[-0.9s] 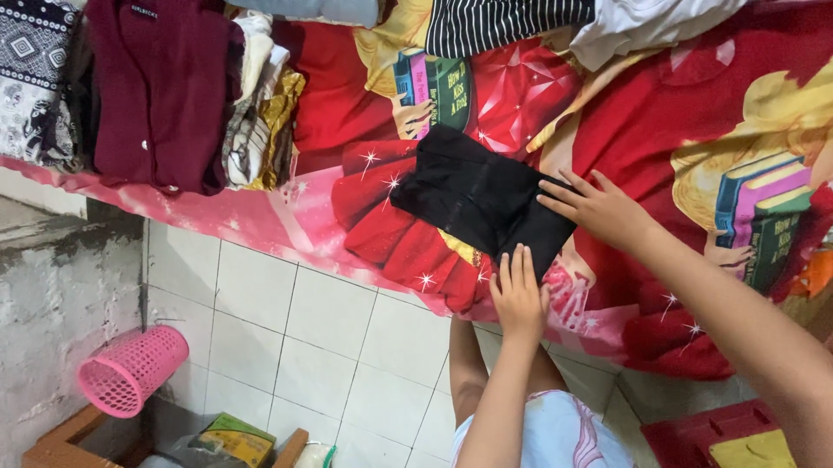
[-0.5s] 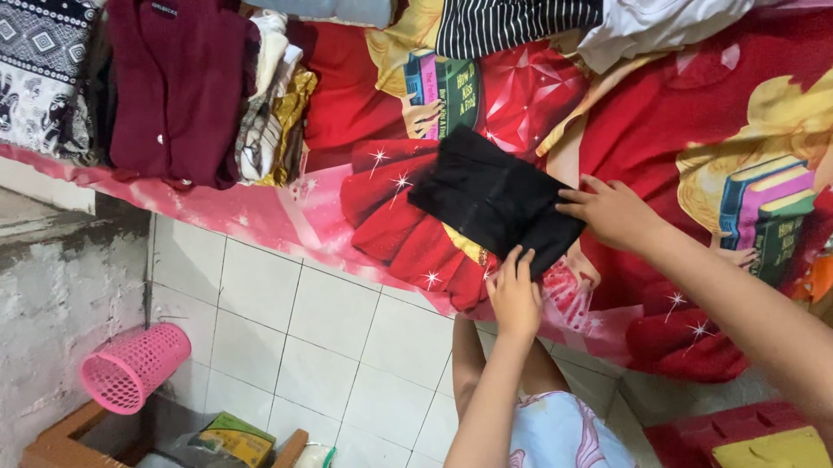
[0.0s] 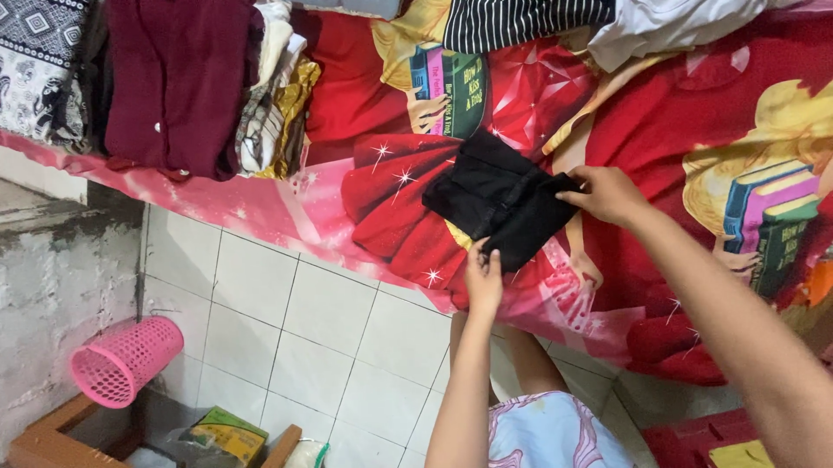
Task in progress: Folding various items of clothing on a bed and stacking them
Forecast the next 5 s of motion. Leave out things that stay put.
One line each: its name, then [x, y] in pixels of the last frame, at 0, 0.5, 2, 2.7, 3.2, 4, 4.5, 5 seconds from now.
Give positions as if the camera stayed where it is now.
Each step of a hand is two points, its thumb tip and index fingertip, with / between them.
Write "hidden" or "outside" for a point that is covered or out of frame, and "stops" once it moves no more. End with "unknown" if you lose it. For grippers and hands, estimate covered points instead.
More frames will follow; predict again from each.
small black garment: [498, 200] [493, 204] [494, 215] [478, 212] [500, 244] [540, 338] [492, 355] [360, 376]
left hand: [498, 252]/[491, 239] [536, 278]/[516, 239] [501, 263]/[484, 225] [450, 234]/[430, 212] [490, 261]/[466, 243] [556, 389]/[499, 325] [498, 394]/[462, 339] [353, 408]/[332, 369]
right hand: [561, 200]/[565, 181] [576, 218]/[534, 194] [545, 238]/[514, 200] [501, 232]/[492, 202] [510, 252]/[510, 247] [554, 332]/[540, 315] [504, 355]/[482, 353] [363, 366]/[355, 361]

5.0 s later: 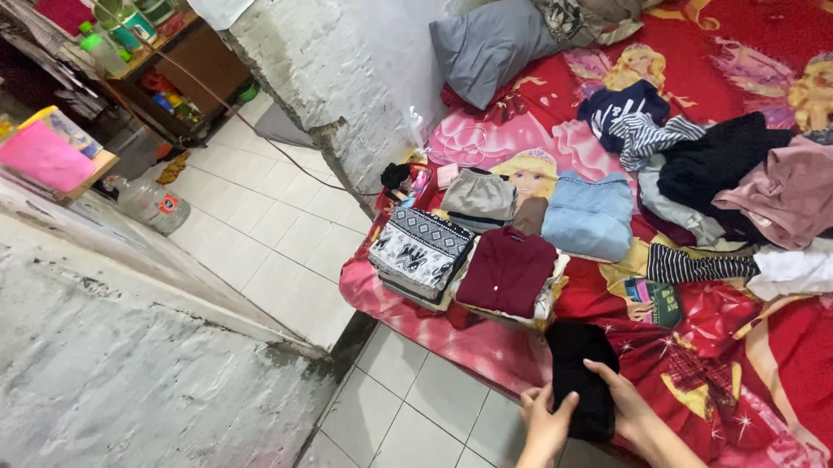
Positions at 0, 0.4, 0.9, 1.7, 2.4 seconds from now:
small black garment: [582, 380] [548, 348] [531, 312] [559, 239] [538, 238]
left hand: [576, 399]/[555, 381] [535, 362]/[524, 352] [531, 321]/[529, 319] [514, 249]/[514, 247] [529, 244]/[523, 234]
right hand: [589, 366]/[576, 373] [558, 333]/[546, 341] [543, 296]/[527, 309] [564, 230]/[562, 238] [544, 239]/[552, 248]

